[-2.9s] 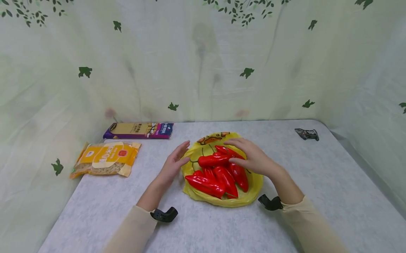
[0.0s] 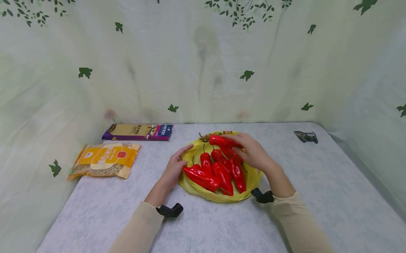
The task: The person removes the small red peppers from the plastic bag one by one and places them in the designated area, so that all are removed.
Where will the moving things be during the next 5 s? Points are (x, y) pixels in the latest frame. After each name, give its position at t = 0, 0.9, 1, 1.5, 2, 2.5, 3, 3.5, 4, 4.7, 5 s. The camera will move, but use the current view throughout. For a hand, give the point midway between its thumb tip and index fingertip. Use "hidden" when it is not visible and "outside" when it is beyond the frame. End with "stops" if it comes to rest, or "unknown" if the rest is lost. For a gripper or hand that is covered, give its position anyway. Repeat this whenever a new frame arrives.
small red pepper: (223, 141) (256, 127) (260, 127) (268, 138) (272, 142) (273, 144) (269, 147) stops
right hand: (222, 144) (251, 127) (255, 127) (263, 138) (268, 143) (266, 143) (267, 134) (253, 125) (229, 134) (207, 160) (203, 169)

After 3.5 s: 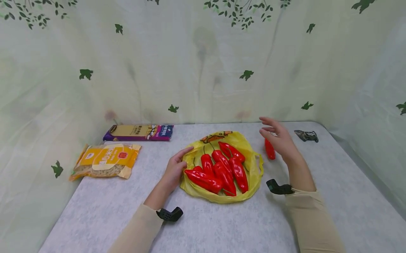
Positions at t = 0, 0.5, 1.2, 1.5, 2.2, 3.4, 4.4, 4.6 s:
pointed red pepper: (204, 181) (204, 181) (204, 181) (204, 181) (204, 181) (204, 182) (224, 143) (230, 136)
right hand: (253, 124) (229, 133) (207, 160) (203, 169) (200, 179) (199, 181) (221, 144) (227, 138)

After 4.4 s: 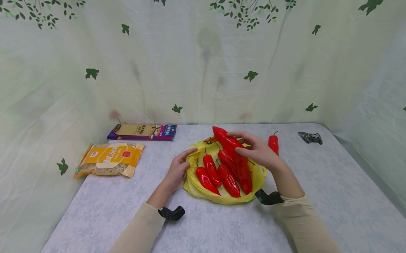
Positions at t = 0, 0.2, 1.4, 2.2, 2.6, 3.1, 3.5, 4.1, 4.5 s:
pointed red pepper: (228, 143) (235, 136) (277, 124) (288, 131) (288, 138) (287, 141) (287, 144) stops
right hand: (225, 144) (231, 138) (274, 121) (283, 127) (284, 135) (283, 141) (283, 143) (284, 143) (287, 136)

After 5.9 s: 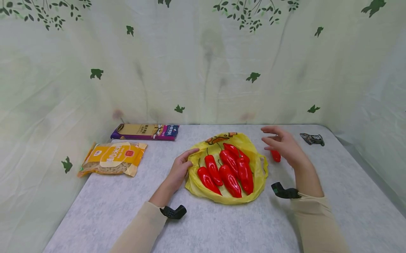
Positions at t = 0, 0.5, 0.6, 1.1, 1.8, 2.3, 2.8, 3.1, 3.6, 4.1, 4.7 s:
plump red pepper: (246, 176) (246, 176) (246, 176) (246, 176) (246, 176) (245, 176) (244, 176) (244, 176) (244, 171) (247, 164) (253, 153)
right hand: (255, 133) (241, 147) (240, 148) (239, 152) (233, 161) (232, 164) (233, 165) (233, 165) (233, 162) (234, 154) (242, 144)

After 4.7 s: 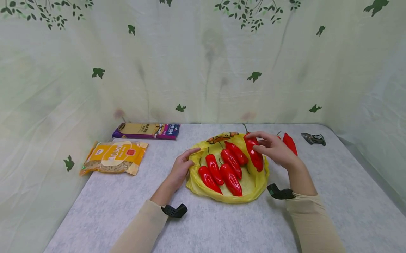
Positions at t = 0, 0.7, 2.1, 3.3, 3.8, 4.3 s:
plump red pepper: (254, 153) (261, 146) (280, 136) (301, 147) (303, 150) (303, 152)
right hand: (243, 143) (250, 136) (273, 125) (296, 136) (297, 140) (297, 144)

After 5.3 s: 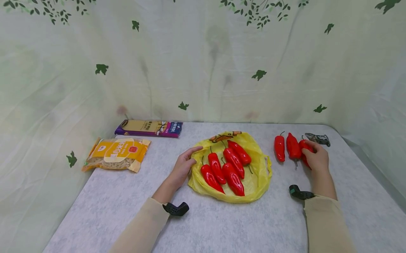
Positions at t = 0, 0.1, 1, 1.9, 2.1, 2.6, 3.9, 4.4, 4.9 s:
right hand: (300, 144) (300, 143) (297, 130) (275, 123) (269, 125) (255, 133) (240, 145) (236, 150) (231, 154)

